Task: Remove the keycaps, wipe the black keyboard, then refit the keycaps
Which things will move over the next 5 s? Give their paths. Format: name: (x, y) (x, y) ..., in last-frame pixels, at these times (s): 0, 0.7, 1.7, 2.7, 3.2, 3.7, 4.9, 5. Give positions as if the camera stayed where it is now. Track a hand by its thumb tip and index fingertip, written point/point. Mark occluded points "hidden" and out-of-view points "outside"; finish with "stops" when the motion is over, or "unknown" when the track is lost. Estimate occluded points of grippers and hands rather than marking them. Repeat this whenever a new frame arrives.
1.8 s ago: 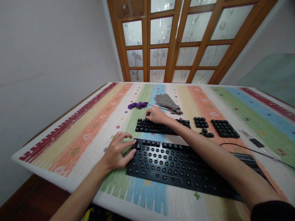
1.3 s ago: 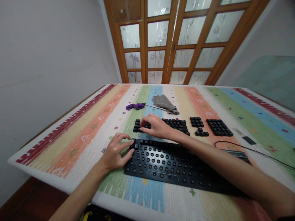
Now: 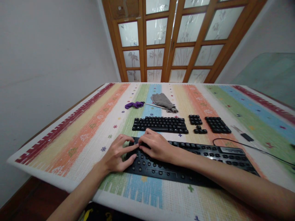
black keycap: hidden hidden (146, 119) (145, 114) (145, 141) (142, 146) stops
left hand: (133, 153)/(140, 146) (139, 156)/(142, 147) (137, 155)/(142, 147) (132, 149)/(135, 141) (134, 153)/(139, 147) (134, 155)/(142, 146) (140, 162)/(146, 148) (140, 163)/(146, 148)
right hand: (140, 146)/(140, 146) (143, 134)/(142, 135) (149, 116)/(146, 118) (145, 115)/(144, 115) (146, 142)/(145, 143) (145, 147)/(144, 149) (145, 146)/(145, 147) (145, 146)/(145, 146)

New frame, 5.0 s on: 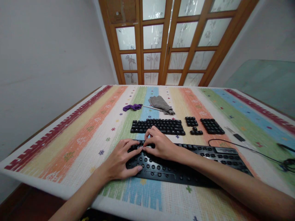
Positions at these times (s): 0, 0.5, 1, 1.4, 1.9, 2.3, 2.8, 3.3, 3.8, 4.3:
black keycap: hidden hidden hidden hidden hidden hidden (147, 119) (147, 117) (146, 141) (145, 149)
left hand: (139, 165)/(145, 150) (140, 165)/(145, 151) (141, 166)/(145, 150) (140, 165)/(144, 150) (137, 162)/(144, 148) (136, 161)/(142, 145) (130, 158)/(133, 141) (132, 156)/(136, 149) (135, 163)/(142, 149) (137, 164)/(146, 149)
right hand: (144, 148)/(144, 149) (143, 148)/(143, 148) (144, 148)/(145, 149) (144, 149)/(144, 150) (152, 123)/(149, 125) (151, 117)/(149, 118) (147, 118)/(146, 119) (147, 117)/(146, 117) (146, 142)/(145, 141) (147, 150)/(146, 152)

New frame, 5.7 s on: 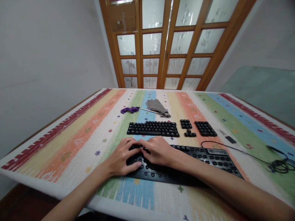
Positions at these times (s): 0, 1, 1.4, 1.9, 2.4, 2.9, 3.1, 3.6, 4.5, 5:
black keycap: hidden (146, 122) (145, 120) (145, 120) (143, 120) (145, 144) (144, 148) (147, 150) stops
left hand: (140, 162)/(144, 152) (141, 160)/(147, 150) (136, 149)/(136, 150) (138, 149)/(134, 156) (133, 144)/(138, 141) (143, 151)/(145, 147) (144, 151)/(145, 150) (145, 151)/(148, 149) (145, 151)/(148, 149) (147, 155)/(149, 154)
right hand: (144, 149)/(138, 144) (146, 121)/(145, 121) (145, 121)/(144, 121) (145, 120)/(144, 119) (143, 122)/(142, 120) (146, 147)/(144, 144) (145, 149)/(145, 148) (150, 152)/(149, 151) (148, 151)/(148, 152) (148, 156)/(149, 157)

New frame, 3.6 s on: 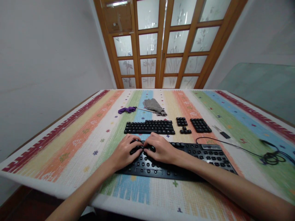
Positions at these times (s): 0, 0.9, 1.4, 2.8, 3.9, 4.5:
black keycap: hidden hidden hidden (145, 117) (146, 148) (147, 147)
left hand: (141, 148)/(144, 147) (141, 149)/(144, 147) (142, 153)/(145, 151) (123, 138)/(128, 131) (144, 150)/(147, 148) (146, 149)/(148, 148)
right hand: (146, 149)/(145, 149) (144, 149)/(144, 149) (144, 153)/(145, 155) (147, 119)/(144, 118) (149, 150)/(147, 149) (150, 150)/(145, 145)

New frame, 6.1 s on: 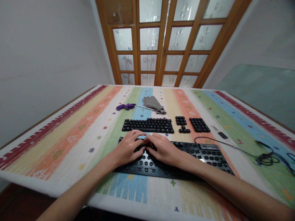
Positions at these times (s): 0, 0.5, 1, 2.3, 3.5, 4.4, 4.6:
black keycap: hidden hidden hidden (151, 118) (147, 115) (149, 143) (149, 144)
left hand: (144, 147)/(147, 144) (146, 149)/(148, 150) (146, 151)/(149, 150) (145, 151)/(148, 149) (143, 150)/(147, 148) (148, 149)/(150, 145) (149, 149)/(151, 147)
right hand: (149, 147)/(145, 145) (149, 147)/(146, 146) (149, 147)/(147, 148) (152, 118)/(150, 119) (147, 118)/(145, 115) (150, 145)/(150, 143) (150, 146)/(149, 145)

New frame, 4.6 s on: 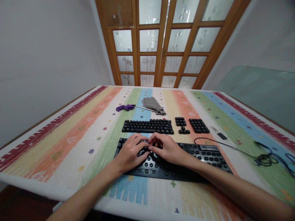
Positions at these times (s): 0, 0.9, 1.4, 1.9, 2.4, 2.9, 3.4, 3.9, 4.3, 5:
black keycap: hidden hidden hidden hidden (152, 121) (151, 118) (150, 117) (154, 143) (154, 147) (154, 147)
left hand: (149, 151)/(151, 148) (149, 150)/(152, 146) (149, 150)/(152, 148) (150, 154)/(151, 151) (149, 156)/(154, 148) (148, 157)/(154, 149) (148, 158)/(154, 144) (150, 151)/(155, 142) (153, 151)/(156, 146) (153, 150)/(156, 147)
right hand: (150, 147)/(149, 146) (154, 149)/(151, 148) (153, 149)/(152, 151) (152, 153)/(152, 155) (154, 121)/(152, 123) (152, 119)/(150, 120) (150, 119)/(149, 117) (157, 145)/(156, 144) (156, 148)/(155, 148) (157, 149)/(155, 150)

